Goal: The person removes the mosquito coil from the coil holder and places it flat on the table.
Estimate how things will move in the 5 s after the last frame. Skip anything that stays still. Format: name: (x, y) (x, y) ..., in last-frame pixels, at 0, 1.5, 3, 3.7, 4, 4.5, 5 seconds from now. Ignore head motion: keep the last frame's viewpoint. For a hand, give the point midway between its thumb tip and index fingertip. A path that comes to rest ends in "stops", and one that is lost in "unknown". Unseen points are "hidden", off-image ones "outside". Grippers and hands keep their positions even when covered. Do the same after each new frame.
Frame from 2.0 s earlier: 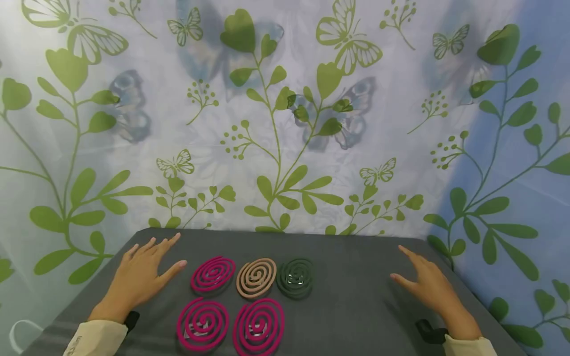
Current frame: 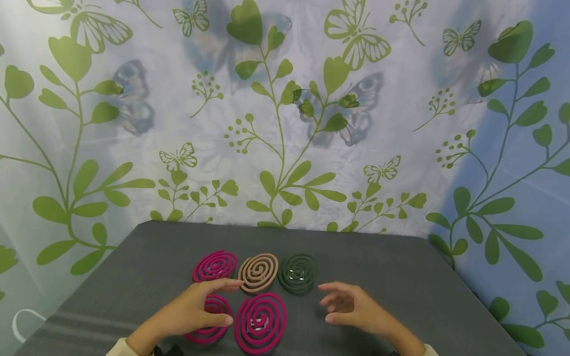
pink mosquito coil: (261, 322) (260, 322) (266, 304) (277, 301) (285, 301) (296, 298) (306, 293)
right hand: (327, 303) (283, 313) (290, 300) (300, 299) (308, 298) (318, 297) (327, 292)

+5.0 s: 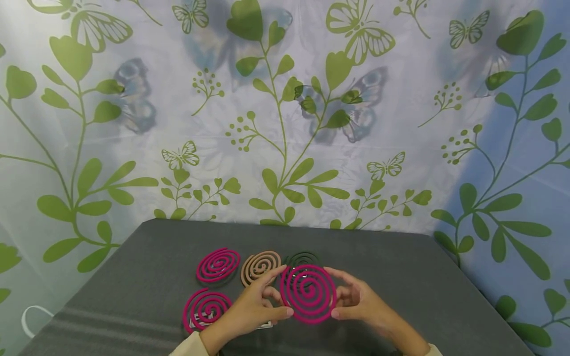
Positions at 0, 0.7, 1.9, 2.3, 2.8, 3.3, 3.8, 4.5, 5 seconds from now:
pink mosquito coil: (308, 293) (325, 287) (350, 277) (357, 274) (360, 275) (360, 277) (357, 280) (352, 279) (350, 280)
left hand: (293, 287) (312, 284) (338, 276) (345, 273) (348, 275) (348, 277) (346, 284) stops
right hand: (330, 291) (345, 283) (372, 275) (379, 275) (383, 277) (382, 277) (381, 281) (378, 284) (376, 285)

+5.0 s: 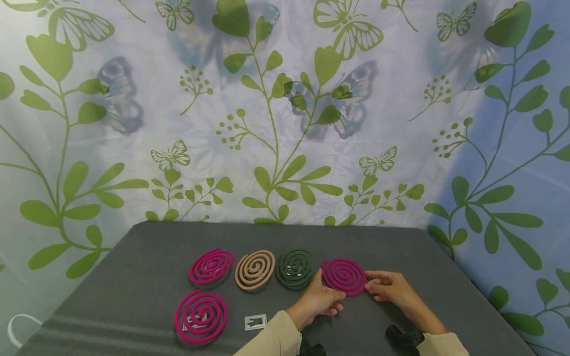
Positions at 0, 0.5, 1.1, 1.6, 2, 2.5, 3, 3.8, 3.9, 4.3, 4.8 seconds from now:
left hand: (338, 284) (343, 284) (355, 284) (347, 266) (346, 264) (316, 265) (280, 267) (235, 274) (230, 274) (213, 277) (190, 284)
right hand: (370, 281) (370, 281) (368, 275) (367, 269) (359, 267) (346, 272) (332, 278) (300, 289) (296, 291) (281, 297) (267, 302)

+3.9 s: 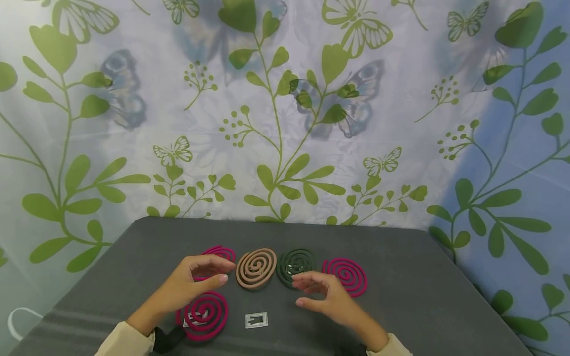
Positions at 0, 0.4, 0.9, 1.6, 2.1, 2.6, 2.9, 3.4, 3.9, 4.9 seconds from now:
pink mosquito coil: (202, 314) (202, 314) (202, 314) (202, 314) (203, 312) (202, 313) (202, 313) (203, 305) (210, 295) (242, 287)
left hand: (233, 273) (216, 275) (192, 282) (187, 297) (189, 304) (189, 307) (188, 306) (190, 297) (198, 288) (228, 279)
right hand: (298, 291) (283, 297) (268, 301) (248, 303) (237, 303) (227, 306) (225, 307) (228, 302) (235, 290) (262, 282)

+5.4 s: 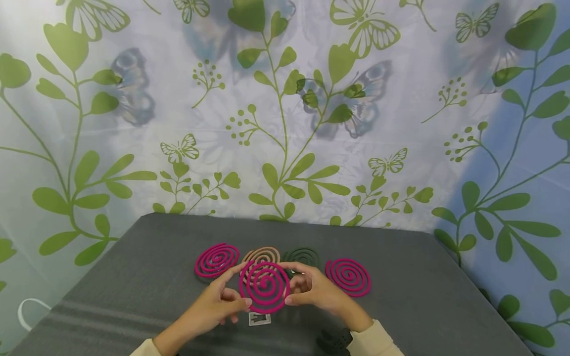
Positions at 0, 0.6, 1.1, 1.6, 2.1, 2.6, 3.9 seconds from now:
pink mosquito coil: (265, 287) (287, 290) (302, 292) (320, 293) (337, 288) (355, 284) (387, 280)
left hand: (253, 280) (276, 284) (291, 286) (309, 285) (324, 281) (344, 281) (377, 277)
right hand: (284, 283) (306, 287) (321, 290) (340, 289) (355, 284) (374, 282) (408, 282)

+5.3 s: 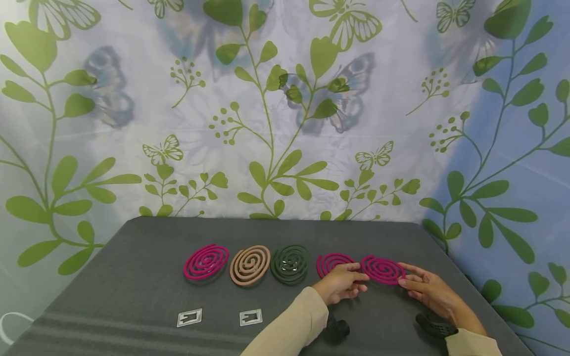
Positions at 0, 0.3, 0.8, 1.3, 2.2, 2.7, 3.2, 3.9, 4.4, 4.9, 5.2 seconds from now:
left hand: (368, 272) (366, 273) (366, 271) (373, 271) (347, 259) (315, 252) (295, 244) (282, 249) (281, 255) (280, 259) (281, 261)
right hand: (401, 273) (402, 274) (401, 276) (399, 273) (380, 255) (364, 257) (351, 258) (325, 259) (318, 256) (309, 257) (311, 258)

